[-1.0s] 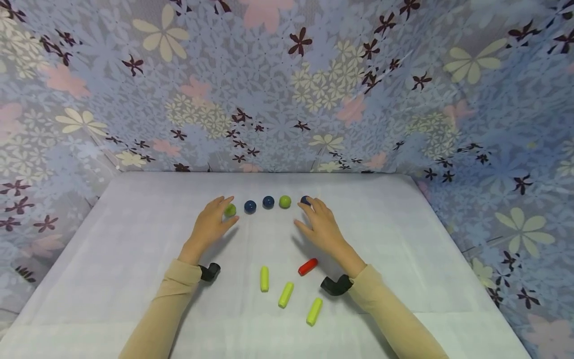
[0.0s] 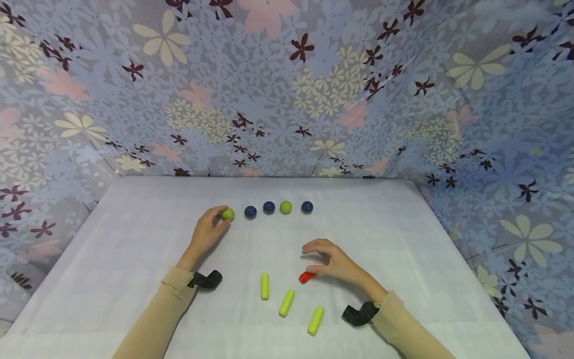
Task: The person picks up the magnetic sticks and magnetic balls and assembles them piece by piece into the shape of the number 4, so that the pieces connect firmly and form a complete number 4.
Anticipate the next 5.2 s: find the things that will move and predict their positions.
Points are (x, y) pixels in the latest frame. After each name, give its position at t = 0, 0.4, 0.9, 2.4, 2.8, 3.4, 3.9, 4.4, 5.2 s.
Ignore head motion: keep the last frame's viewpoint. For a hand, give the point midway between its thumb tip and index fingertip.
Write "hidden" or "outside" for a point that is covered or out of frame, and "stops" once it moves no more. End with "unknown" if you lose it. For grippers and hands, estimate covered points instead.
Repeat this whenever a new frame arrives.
green magnetic ball: (229, 214) (227, 217) (227, 217) (260, 242) stops
red magnetic stick: (308, 275) (308, 274) (309, 260) (281, 240) (279, 243) stops
left hand: (236, 214) (237, 216) (237, 215) (272, 241) stops
right hand: (311, 259) (312, 271) (313, 261) (285, 241) (283, 243) (287, 238) (307, 214) (308, 205) (308, 206)

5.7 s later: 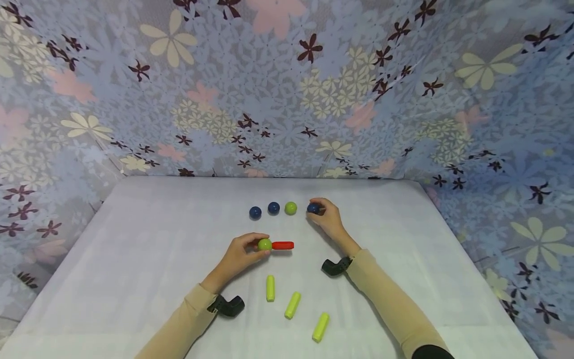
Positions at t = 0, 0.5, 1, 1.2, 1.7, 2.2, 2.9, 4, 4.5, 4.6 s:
green magnetic ball: (265, 245) (265, 245) (265, 243) (264, 244) (265, 244) (265, 241) (263, 242) (270, 228) stops
dark blue magnetic ball: (312, 208) (312, 222) (309, 235) (307, 239) (301, 244) (300, 246) (297, 249) (283, 256) (275, 258) (275, 258)
right hand: (314, 207) (314, 221) (311, 235) (308, 239) (303, 245) (302, 245) (301, 249) (293, 253) (287, 253) (287, 253)

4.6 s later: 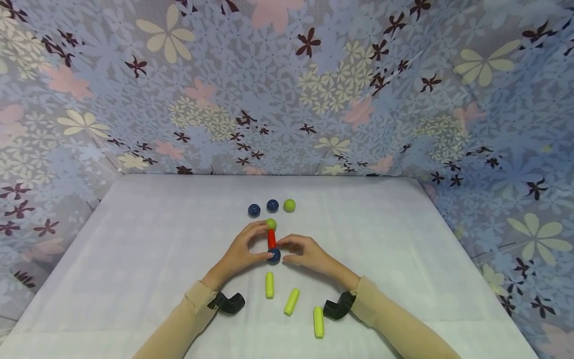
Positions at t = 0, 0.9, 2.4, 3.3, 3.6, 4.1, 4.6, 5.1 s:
lime green magnetic stick: (291, 301) (291, 301) (291, 301) (290, 298) (289, 285) (292, 262) (292, 256) (292, 255)
left hand: (279, 241) (281, 254) stops
right hand: (286, 250) (291, 222) (298, 286) (300, 286) (301, 276) (306, 258) (306, 253) (305, 253)

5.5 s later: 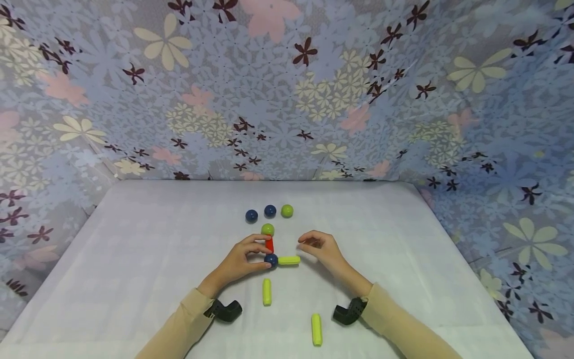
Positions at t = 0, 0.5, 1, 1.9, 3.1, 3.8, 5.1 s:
green magnetic ball: (287, 211) (287, 211) (287, 211) (291, 219) (307, 247) (308, 259) (307, 262)
right hand: (306, 243) (303, 220) (294, 208) (296, 218) (313, 247) (312, 258) (319, 276)

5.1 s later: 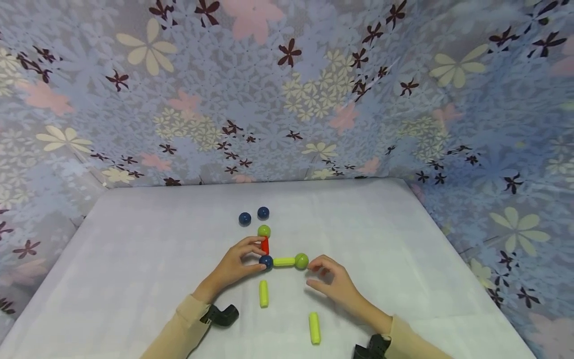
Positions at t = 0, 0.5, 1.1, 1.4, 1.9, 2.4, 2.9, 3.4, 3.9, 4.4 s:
lime green magnetic stick: (315, 328) (315, 328) (314, 324) (315, 314) (320, 296) (321, 265) (313, 249) (302, 245) stops
right hand: (313, 274) (317, 313) (319, 321) (321, 310) (326, 295) (327, 264) (318, 246) (307, 242) (305, 239) (309, 226)

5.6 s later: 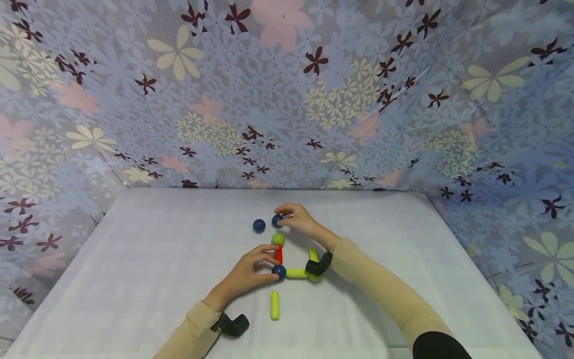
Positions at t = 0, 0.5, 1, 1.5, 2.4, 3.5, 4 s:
dark blue magnetic ball: (277, 220) (278, 221) (296, 224) (312, 236) (312, 239) stops
right hand: (283, 216) (281, 218) (301, 222) (316, 234) (317, 236) (324, 239) (296, 292)

